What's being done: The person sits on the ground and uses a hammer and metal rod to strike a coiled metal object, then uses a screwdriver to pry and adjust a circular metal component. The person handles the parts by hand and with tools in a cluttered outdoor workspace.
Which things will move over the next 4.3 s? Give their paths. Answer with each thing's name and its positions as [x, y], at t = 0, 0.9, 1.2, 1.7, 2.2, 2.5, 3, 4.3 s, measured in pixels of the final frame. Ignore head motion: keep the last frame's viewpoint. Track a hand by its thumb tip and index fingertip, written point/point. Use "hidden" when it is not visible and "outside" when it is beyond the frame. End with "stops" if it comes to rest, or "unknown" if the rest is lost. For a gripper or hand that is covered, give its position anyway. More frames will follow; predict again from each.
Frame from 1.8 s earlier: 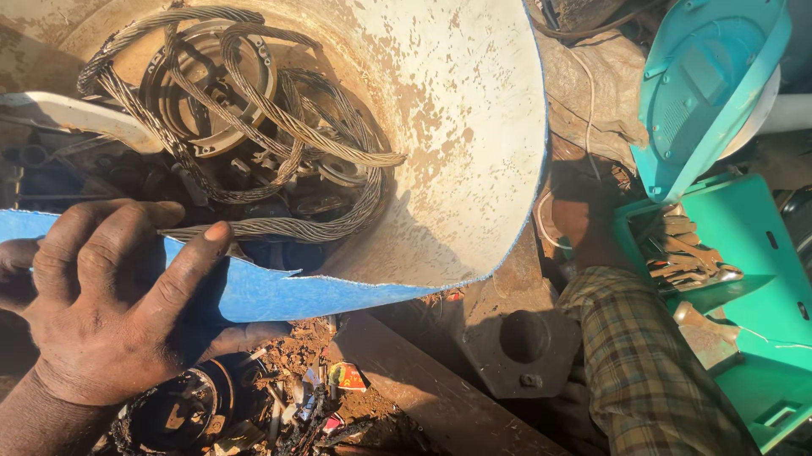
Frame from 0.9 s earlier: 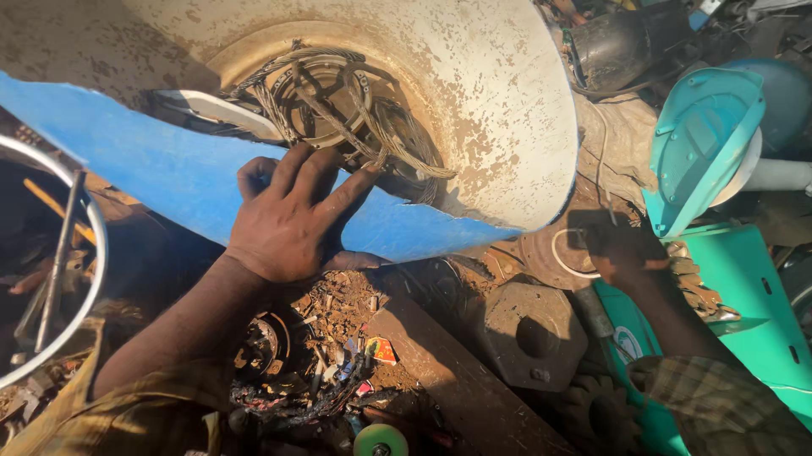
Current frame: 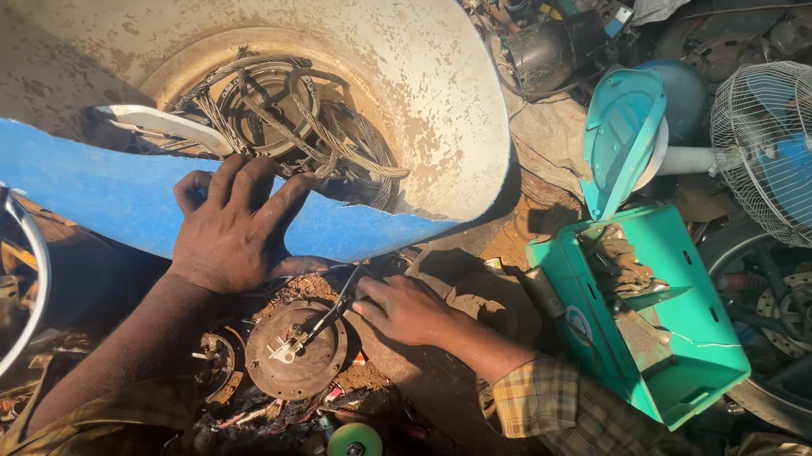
blue and white cut plastic barrel: [254, 114] [297, 119] [280, 128] [300, 108] [316, 78] [285, 85] [291, 189] [237, 227]
round brown fan motor with short shaft: hidden hidden hidden hidden hidden [502, 240] [446, 309] outside
left hand: [323, 269]/[306, 180] [236, 258]/[233, 208] [204, 251]/[211, 225] [255, 263]/[246, 203] [316, 247]/[301, 167] [348, 252]/[330, 158] [358, 272]/[346, 192] outside
right hand: [377, 329]/[380, 305] [550, 197]/[549, 205] [549, 190]/[550, 199] [539, 194]/[543, 203] [536, 205]/[542, 213] [520, 230]/[531, 236] [479, 282]/[488, 272] [366, 454]/[366, 421]

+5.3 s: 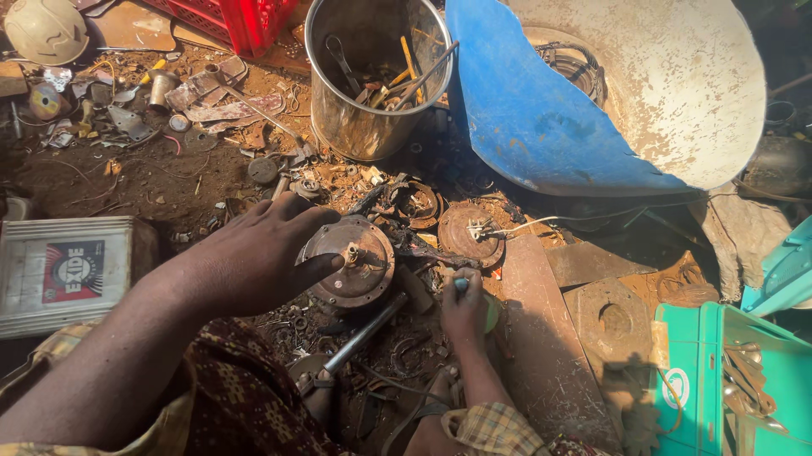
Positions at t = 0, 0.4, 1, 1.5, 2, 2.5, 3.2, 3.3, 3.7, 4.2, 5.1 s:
teal-handled screwdriver: [461, 286] [468, 251] [483, 261] [477, 261] [427, 241] [432, 218] [428, 218] stops
left hand: [336, 268]/[334, 214] [306, 303]/[288, 243] [296, 434]/[257, 280] outside/[391, 289] [418, 244]/[414, 204] [417, 237]/[430, 203] [429, 233]/[425, 206] stops
right hand: [448, 276]/[458, 277] [495, 237]/[500, 237] [498, 261]/[506, 236] [496, 267]/[501, 244] [436, 244]/[431, 226] [443, 224]/[434, 200] [439, 221]/[429, 201] [438, 222]/[428, 200] [437, 220]/[425, 196] stops

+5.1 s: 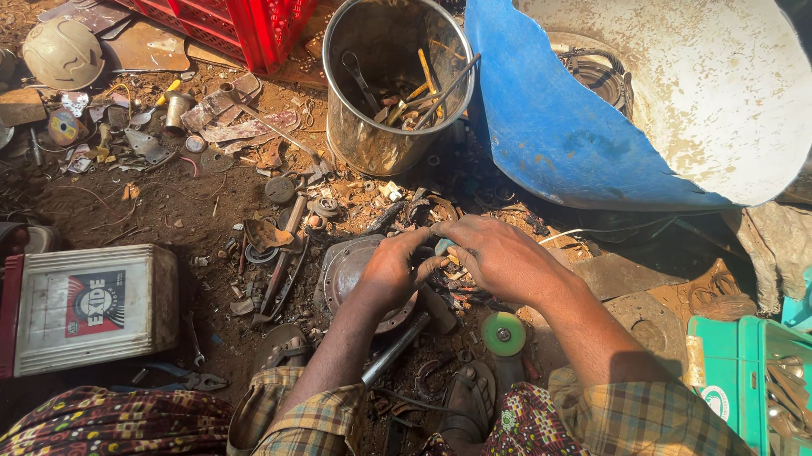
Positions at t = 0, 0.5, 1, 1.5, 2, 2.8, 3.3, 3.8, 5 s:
teal-handled screwdriver: [440, 248] [430, 245] [434, 262] [430, 265] [434, 259] [443, 251] [439, 254] [440, 256] [449, 255]
left hand: [444, 261]/[437, 236] [415, 260]/[411, 226] [359, 283]/[321, 258] [361, 282]/[322, 258] [404, 267]/[399, 231] [440, 268]/[432, 235] [444, 266]/[432, 231] [446, 267]/[434, 230] [448, 274]/[427, 240]
right hand: [456, 252]/[438, 226] [437, 252]/[455, 249] [447, 264]/[473, 258] [450, 263]/[437, 256] [438, 265]/[435, 234] [446, 261]/[446, 229] [450, 258]/[426, 239] [445, 268]/[425, 238] [449, 260]/[439, 224]

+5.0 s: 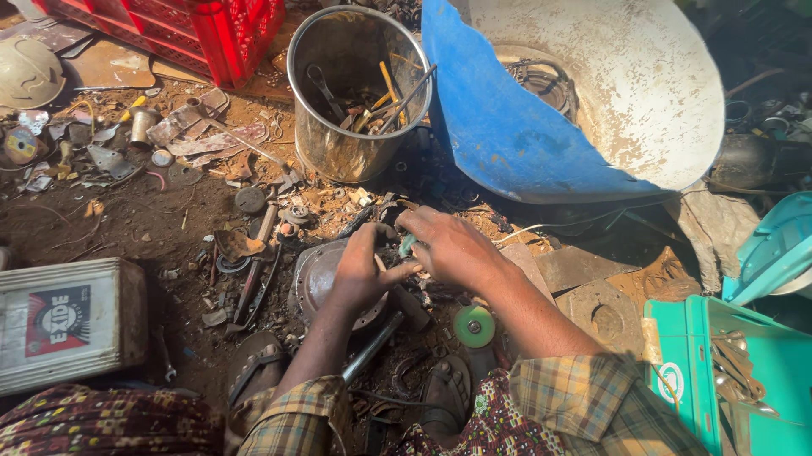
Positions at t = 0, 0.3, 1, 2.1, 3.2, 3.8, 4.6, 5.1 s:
teal-handled screwdriver: [407, 246] [446, 213] [463, 222] [461, 234] [455, 249] [449, 261] [407, 239] [382, 231]
left hand: [411, 267]/[389, 236] [372, 268]/[366, 268] [378, 228]/[372, 222] [337, 284]/[288, 242] [343, 292]/[288, 285] [341, 284]/[341, 265] [355, 300]/[323, 260] [357, 291]/[335, 271]
right hand: [408, 251]/[396, 218] [454, 212]/[455, 190] [473, 214]/[473, 188] [468, 219]/[477, 200] [457, 239]/[474, 221] [449, 250]/[460, 224] [416, 236]/[424, 218] [401, 225]/[398, 208]

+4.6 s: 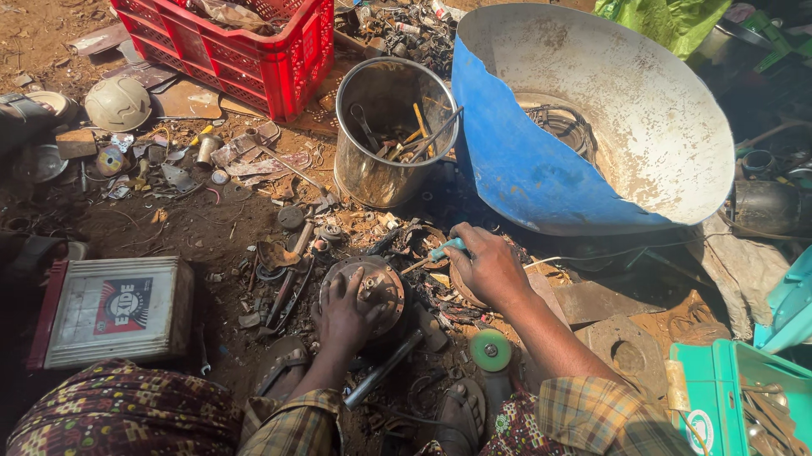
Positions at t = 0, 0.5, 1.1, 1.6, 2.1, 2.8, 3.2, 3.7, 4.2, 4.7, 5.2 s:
teal-handled screwdriver: [436, 255] [415, 247] [411, 247] [409, 247] [410, 248] [401, 247] [413, 248] [412, 242] [428, 237] [411, 276] hidden
left hand: [384, 311]/[360, 273] [386, 305]/[369, 285] [386, 301]/[370, 286] stops
right hand: [445, 252]/[453, 238] [433, 242]/[431, 228] [427, 242]/[425, 226] [425, 243]/[423, 227] [416, 243]/[427, 234] [404, 249]/[398, 228] [425, 243]/[422, 214] [415, 244]/[415, 216] [444, 217]/[440, 204] [399, 275]/[409, 273] [399, 278]/[404, 271]

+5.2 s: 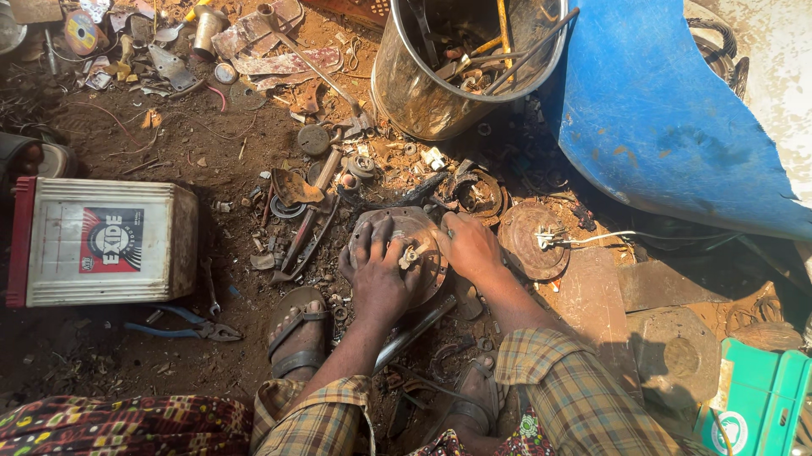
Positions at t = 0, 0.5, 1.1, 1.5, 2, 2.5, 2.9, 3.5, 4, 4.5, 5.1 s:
teal-handled screwdriver: hidden hidden hidden [492, 215] [475, 250] [466, 251] [502, 239] [496, 241] [488, 238] [483, 253] [490, 259]
left hand: [418, 272]/[409, 246] [419, 270]/[409, 245] [418, 271]/[409, 246] [423, 262]/[408, 243] [390, 259]/[369, 226] [381, 249]/[360, 226] [371, 258]/[334, 242] [426, 294]/[388, 246] stops
right hand: [438, 235]/[445, 226] [440, 238]/[441, 223] [435, 234]/[441, 220] [473, 208]/[486, 190] [457, 245]/[466, 235] [448, 252]/[449, 225] [488, 196]/[487, 196] [547, 181]/[528, 198] [514, 191]/[496, 197] [487, 227]/[477, 214] [499, 267]/[513, 230]

